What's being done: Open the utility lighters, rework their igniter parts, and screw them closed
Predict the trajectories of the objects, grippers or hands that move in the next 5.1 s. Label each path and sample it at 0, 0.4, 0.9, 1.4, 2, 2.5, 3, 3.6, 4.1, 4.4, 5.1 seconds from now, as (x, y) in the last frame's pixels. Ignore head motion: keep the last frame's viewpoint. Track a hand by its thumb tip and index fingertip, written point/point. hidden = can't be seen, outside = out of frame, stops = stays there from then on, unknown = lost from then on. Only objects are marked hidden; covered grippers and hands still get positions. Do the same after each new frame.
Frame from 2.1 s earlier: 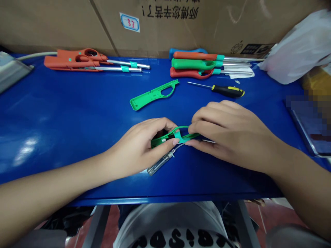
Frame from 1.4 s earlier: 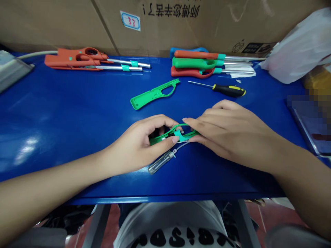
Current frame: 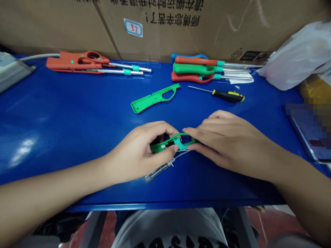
green utility lighter body with metal nozzle: (177, 143) (177, 143) (173, 140) (172, 141) (176, 139) (174, 134) (173, 132) (173, 134) (174, 136) (173, 136) (178, 138)
left hand: (177, 147)/(179, 143) (176, 144)/(180, 138) (169, 132)/(177, 128) (165, 139)/(172, 134) (162, 149)/(171, 132) (160, 142)/(174, 129) (158, 139)/(183, 134) (156, 140)/(182, 135) (157, 142)/(183, 138) (158, 142)/(182, 137) (162, 144)/(189, 139)
right hand: (191, 147)/(185, 138) (188, 147)/(182, 136) (189, 136)/(182, 130) (189, 161)/(174, 140) (208, 147)/(211, 140) (208, 135)/(201, 136) (205, 129)/(192, 124) (203, 136)/(193, 131) (197, 137)/(197, 140) (201, 135)/(199, 142) (199, 133)/(203, 138)

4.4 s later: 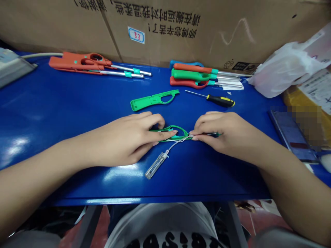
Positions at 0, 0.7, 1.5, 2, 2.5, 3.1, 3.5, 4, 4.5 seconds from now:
green utility lighter body with metal nozzle: (170, 136) (175, 137) (176, 133) (177, 131) (177, 130) (177, 128) (176, 128) (176, 128) (174, 132)
clear lighter fuel tank: (156, 165) (156, 165) (162, 159) (158, 132) (159, 129) (158, 129) (157, 129) (155, 130) (158, 136)
left hand: (155, 140)/(178, 136) (159, 143)/(184, 138) (167, 162)/(160, 158) (162, 135)/(162, 131) (165, 134)/(169, 128) (165, 132)/(167, 128) (165, 132)/(168, 130) (163, 133)/(166, 129) (170, 139)/(173, 136)
right hand: (195, 135)/(193, 141) (194, 133)/(197, 138) (197, 136)/(199, 136) (198, 136)/(202, 135) (198, 135)/(202, 134) (189, 133)/(189, 135) (188, 130)/(185, 132) (189, 135)/(185, 133) (184, 137)/(178, 137)

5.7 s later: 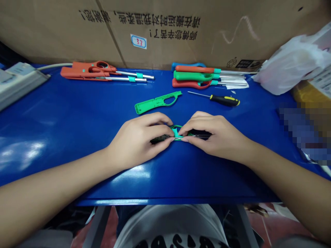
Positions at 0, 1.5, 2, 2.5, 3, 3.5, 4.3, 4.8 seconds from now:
left hand: (172, 138)/(173, 137) (172, 141)/(174, 140) (172, 140)/(174, 140) (173, 140)/(176, 140) (174, 142)/(175, 141) (162, 132)/(166, 131) (164, 137)/(167, 129) (155, 135)/(165, 129)
right hand: (184, 138)/(180, 138) (193, 136)/(197, 137) (195, 135)/(196, 142) (194, 136)/(197, 137) (195, 134)/(198, 138) (194, 134)/(197, 137) (198, 132)/(203, 136) (201, 135)/(204, 136)

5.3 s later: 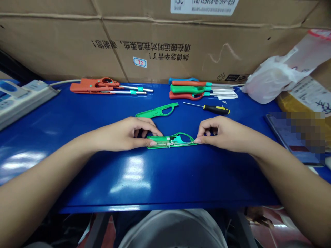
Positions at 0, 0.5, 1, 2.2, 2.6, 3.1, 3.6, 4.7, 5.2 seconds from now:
green lighter casing half: (157, 112) (157, 112) (157, 113) (157, 112) (157, 112) (157, 112) (158, 111) (170, 133) (170, 141)
left hand: (156, 144)/(166, 139) (157, 132)/(158, 131) (151, 118)/(151, 107) (165, 152)/(177, 145) (164, 150)/(178, 145) (156, 140)/(168, 137) (149, 117)/(153, 108) (159, 148)/(169, 127) (159, 150)/(163, 142)
right hand: (190, 142)/(200, 143) (193, 135)/(197, 140) (193, 141)/(192, 144) (193, 141)/(189, 140) (196, 141)/(197, 142) (199, 140)/(201, 142) (196, 141)/(196, 141) (197, 131)/(196, 132) (200, 147)/(197, 148)

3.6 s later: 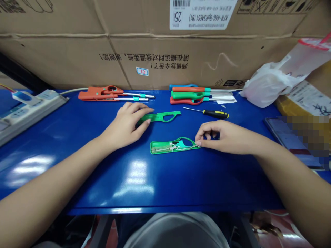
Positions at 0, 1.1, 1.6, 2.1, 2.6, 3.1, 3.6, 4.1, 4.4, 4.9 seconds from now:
green lighter casing half: (159, 117) (171, 138) (171, 145) (170, 146) (170, 146) (171, 147) (169, 147) (175, 142) (174, 142) (175, 139)
left hand: (151, 123)/(155, 114) (160, 152)/(170, 132) (161, 154)/(165, 146) (159, 155)/(164, 145) (159, 154)/(164, 145) (160, 155)/(164, 145) (158, 155)/(161, 147) (167, 152)/(162, 148) (170, 152)/(164, 153) (167, 149)/(161, 150)
right hand: (196, 145)/(197, 145) (196, 136)/(196, 136) (200, 151)/(197, 152) (197, 150)/(195, 150) (198, 148)/(195, 149) (199, 151)/(196, 151) (196, 150)/(195, 150) (193, 146)/(196, 142) (191, 145)/(188, 143) (193, 143)/(192, 141)

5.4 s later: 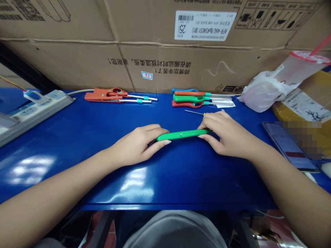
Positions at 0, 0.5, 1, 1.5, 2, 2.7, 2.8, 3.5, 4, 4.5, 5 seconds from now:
green utility lighter body with metal nozzle: (184, 135) (186, 145) (183, 147) (179, 141) (180, 145) (180, 146) (180, 144) (180, 141) (180, 135) (181, 138) (185, 136)
green lighter casing half: (182, 133) (183, 142) (180, 145) (176, 140) (177, 146) (178, 148) (178, 146) (178, 143) (178, 131) (179, 134) (182, 132)
left hand: (169, 142)/(172, 138) (174, 152)/(176, 147) (176, 154)/(179, 145) (174, 133)/(177, 139) (174, 153)/(181, 143) (174, 153)/(180, 147) (170, 151)/(178, 144) (172, 147)/(175, 141) (172, 141)/(167, 137) (173, 143)/(167, 141) (171, 138)/(174, 127)
right hand: (200, 134)/(200, 135) (187, 147)/(189, 146) (184, 151)/(182, 146) (183, 150)/(176, 132) (187, 149)/(181, 139) (191, 150)/(186, 145) (193, 148)/(188, 142) (191, 144)/(195, 144) (202, 129)/(198, 127) (200, 144)/(199, 145) (197, 143)/(211, 148)

